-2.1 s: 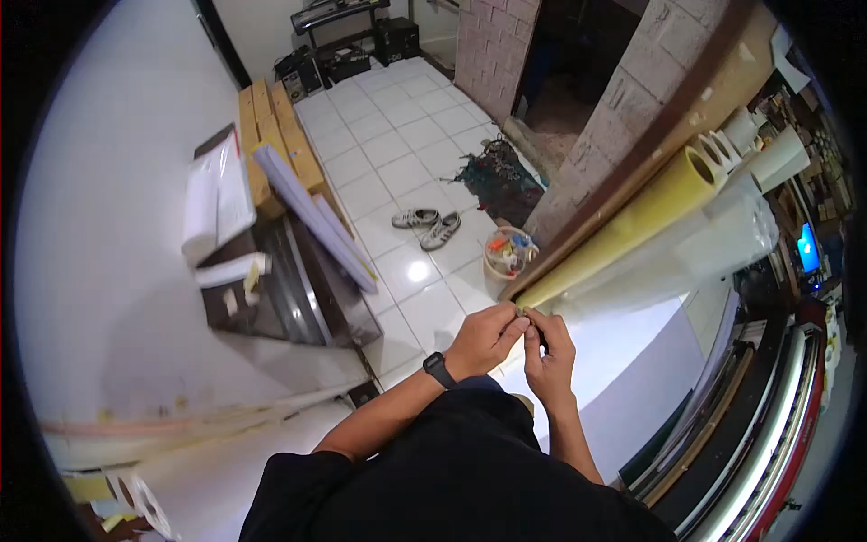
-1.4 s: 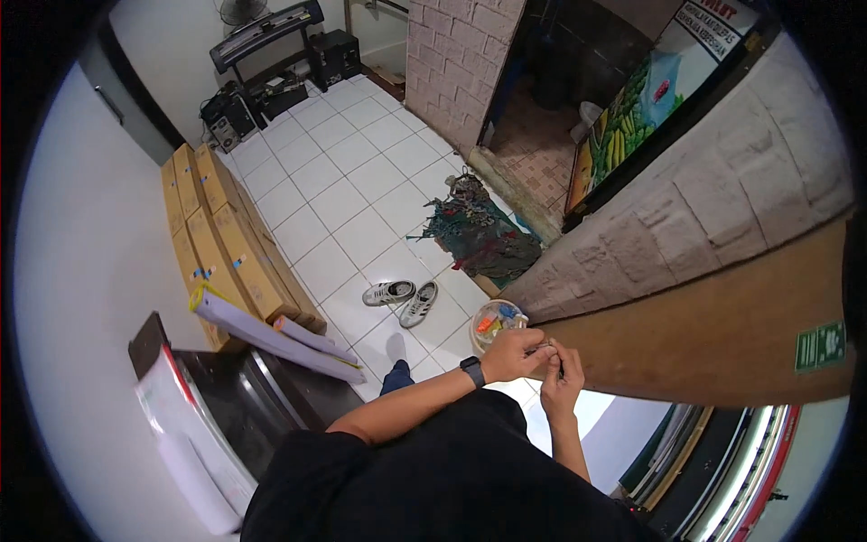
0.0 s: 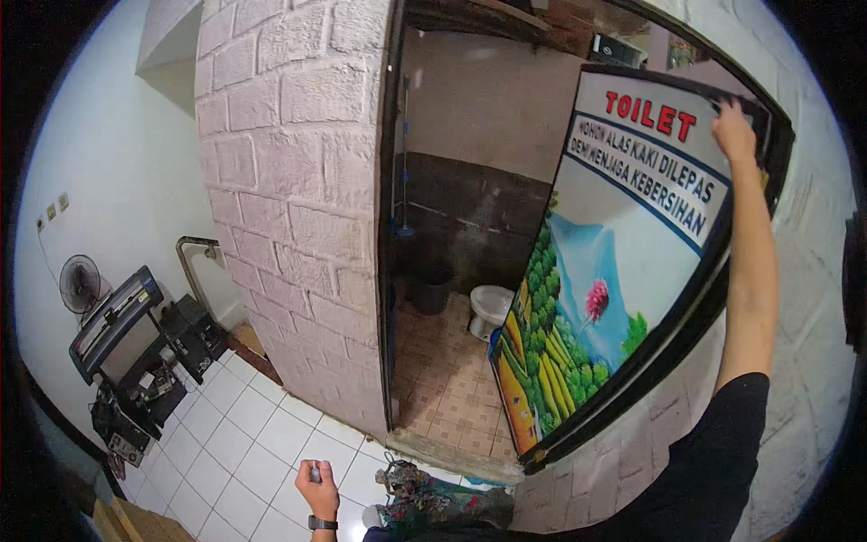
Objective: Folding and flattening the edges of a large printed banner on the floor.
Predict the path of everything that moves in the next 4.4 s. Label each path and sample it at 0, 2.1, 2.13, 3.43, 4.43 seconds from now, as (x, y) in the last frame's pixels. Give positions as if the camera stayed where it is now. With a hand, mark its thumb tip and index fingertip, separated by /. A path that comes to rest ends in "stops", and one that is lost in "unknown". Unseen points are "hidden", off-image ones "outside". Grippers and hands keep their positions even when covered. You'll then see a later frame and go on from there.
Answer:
small white glue bottle: (316, 473) (314, 459) (314, 459) (309, 421) outside
black utility knife: (715, 107) (723, 104) (713, 106) (624, 80) outside
toilet door with landscape poster: (610, 264) (584, 241) (580, 242) (545, 232) (556, 314)
left hand: (323, 463)/(321, 473) (317, 446)/(318, 460) (317, 446)/(318, 459) (317, 410)/(316, 418) outside
right hand: (722, 116)/(723, 100) (740, 119)/(742, 96) (732, 117)/(734, 93) (631, 92)/(635, 60) outside

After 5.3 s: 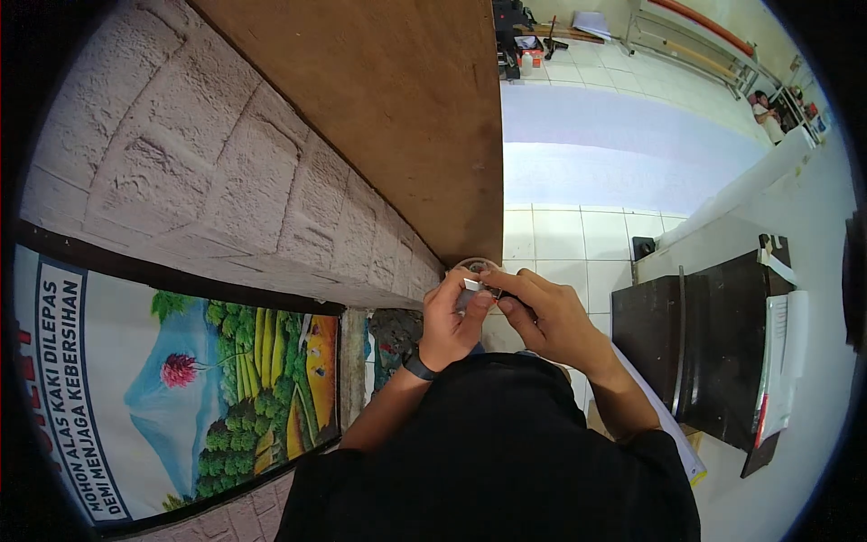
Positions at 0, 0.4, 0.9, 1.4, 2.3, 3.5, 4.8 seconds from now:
small white glue bottle: (470, 289) (462, 283) (436, 275) (461, 216) (501, 179) (443, 225) (440, 222)
black utility knife: (499, 294) (485, 282) (483, 258) (496, 232) (525, 170) (461, 206) (475, 191)
left hand: (486, 292)/(482, 278) (481, 284)/(473, 274) (471, 283)/(447, 270) (489, 242)/(471, 214) (523, 172)/(497, 173) (452, 211)/(448, 219) (465, 214)/(446, 217)
right hand: (505, 305)/(487, 276) (494, 292)/(475, 267) (475, 260)/(475, 246) (498, 236)/(499, 228) (525, 184)/(506, 164) (465, 216)/(443, 200) (470, 204)/(450, 181)

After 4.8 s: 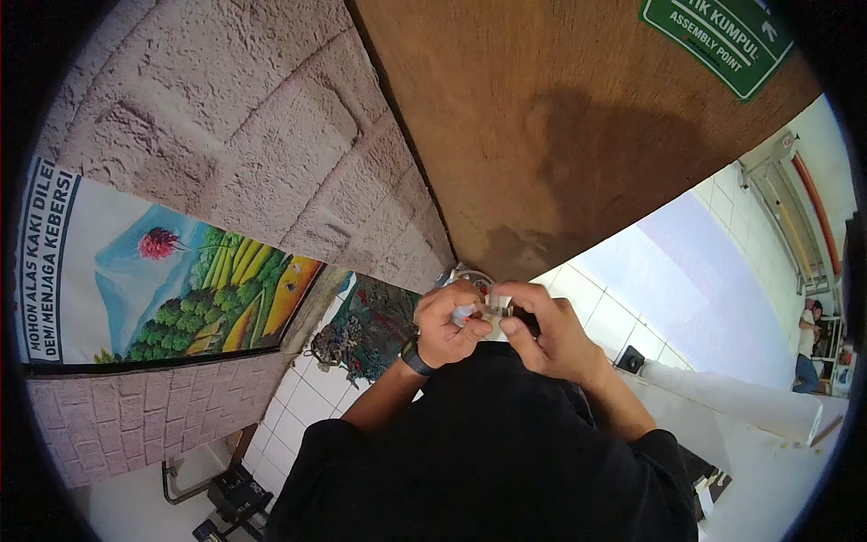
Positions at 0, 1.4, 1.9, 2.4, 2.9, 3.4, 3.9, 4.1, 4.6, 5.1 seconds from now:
small white glue bottle: (465, 313) (657, 183) (685, 77) (675, 57) (680, 47) (605, 13) outside (453, 23) (391, 108) (375, 140)
black utility knife: (519, 314) (665, 256) (682, 205) (697, 122) hidden hidden hidden hidden hidden hidden
left hand: (492, 330)/(475, 305) (671, 180)/(666, 174) (693, 78)/(691, 73) (678, 56)/(676, 51) (680, 42)/(677, 39) (604, 8)/(598, 2) outside/(483, 1) (457, 66)/(460, 70) (437, 133)/(435, 145) (437, 131)/(435, 143)
right hand: (504, 322)/(503, 285) (660, 242)/(654, 247) (677, 207)/(674, 215) (693, 125)/(692, 131) (673, 142)/(678, 157) (607, 25)/(599, 23) outside (454, 22)/(451, 23) (391, 109)/(387, 110) (376, 139)/(374, 138)

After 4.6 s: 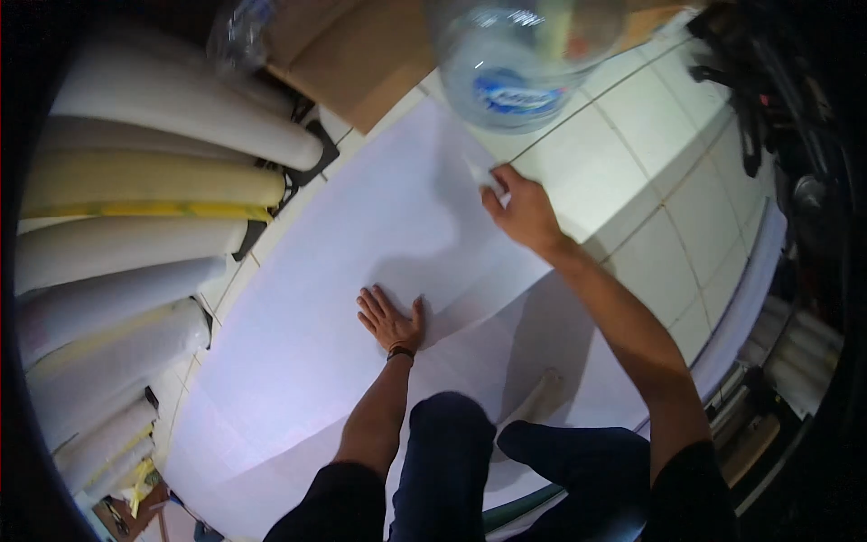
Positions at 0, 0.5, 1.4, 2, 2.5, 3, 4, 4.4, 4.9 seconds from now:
small white glue bottle: (499, 191) (434, 129) (564, 270) (631, 400) (640, 418) (638, 421) (663, 354) stops
large white banner: (386, 291) (386, 291) (386, 291) (386, 291) (386, 291) (386, 291) (386, 291) (510, 352) (531, 360)
left hand: (415, 302)/(371, 288) (418, 304)/(373, 291) (410, 295)/(368, 282) (382, 271)/(342, 263) unknown
right hand: (483, 190)/(492, 177) (432, 131)/(443, 126) (566, 277)/(574, 275) (624, 404)/(630, 402) (637, 417)/(637, 416) (638, 419)/(641, 418) (652, 373)/(659, 368) (640, 376)/(634, 377) (651, 375)/(641, 385)

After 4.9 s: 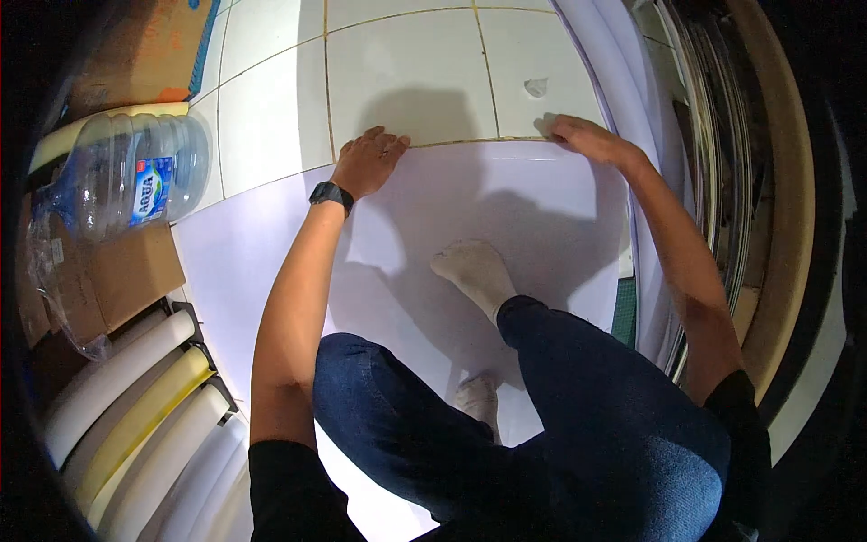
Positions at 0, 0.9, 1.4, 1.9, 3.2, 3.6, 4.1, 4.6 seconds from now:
small white glue bottle: (536, 88) (536, 88) (536, 88) (536, 88) (536, 88) (536, 88) (539, 88) (455, 206)
large white banner: (400, 264) (393, 303) (396, 305) (408, 305) (402, 298) stops
left hand: (398, 149)/(397, 133) (302, 220)/(282, 217) (327, 214)/(280, 225) (352, 214)/(292, 224) unknown
right hand: (551, 120)/(563, 142) (571, 222)/(567, 217) (538, 233)/(535, 220) (485, 232)/(467, 202) (543, 218)/(542, 177) (576, 188)/(599, 157) (534, 104)/(558, 85) (457, 214)/(460, 198)

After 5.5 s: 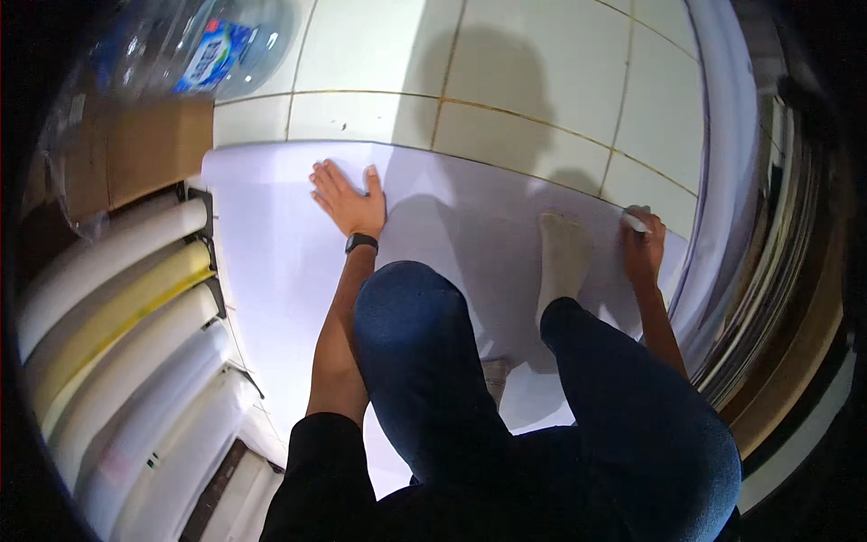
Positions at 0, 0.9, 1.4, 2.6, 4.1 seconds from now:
small white glue bottle: (635, 224) (319, 137) (246, 133) (519, 204) (657, 254)
left hand: (371, 168)/(325, 160) (384, 169)/(336, 161) (389, 169)/(345, 160) (370, 163)/(330, 152) (481, 175)/(453, 141)
right hand: (629, 224)/(633, 212) (329, 140)/(317, 135) (251, 137)/(246, 128) (522, 209)/(514, 187) (649, 256)/(660, 247)

